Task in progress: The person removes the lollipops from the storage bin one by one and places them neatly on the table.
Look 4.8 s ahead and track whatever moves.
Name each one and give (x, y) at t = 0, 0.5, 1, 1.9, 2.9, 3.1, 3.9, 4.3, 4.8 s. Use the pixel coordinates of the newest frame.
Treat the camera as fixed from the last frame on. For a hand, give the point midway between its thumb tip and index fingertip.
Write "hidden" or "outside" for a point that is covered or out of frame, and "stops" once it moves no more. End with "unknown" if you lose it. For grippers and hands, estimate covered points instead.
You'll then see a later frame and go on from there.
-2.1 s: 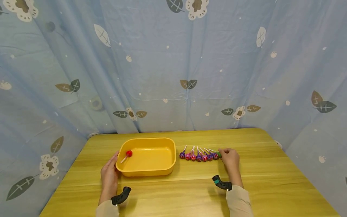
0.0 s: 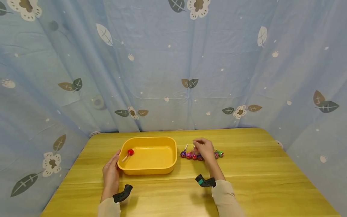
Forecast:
red lollipop: (130, 153) (130, 153) (130, 153) (128, 156) (127, 159) (131, 157) (150, 147) (171, 142) (196, 142)
right hand: (192, 142) (162, 139) (141, 145) (126, 153) (126, 161) (130, 158) (149, 147) (170, 142) (196, 142)

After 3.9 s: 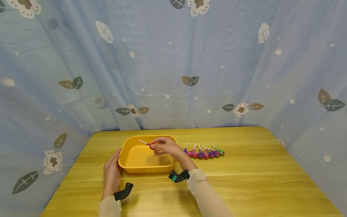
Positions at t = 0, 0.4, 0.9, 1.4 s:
red lollipop: (151, 145) (172, 140) (197, 141) (218, 142)
right hand: (150, 146) (171, 141) (197, 141) (217, 142)

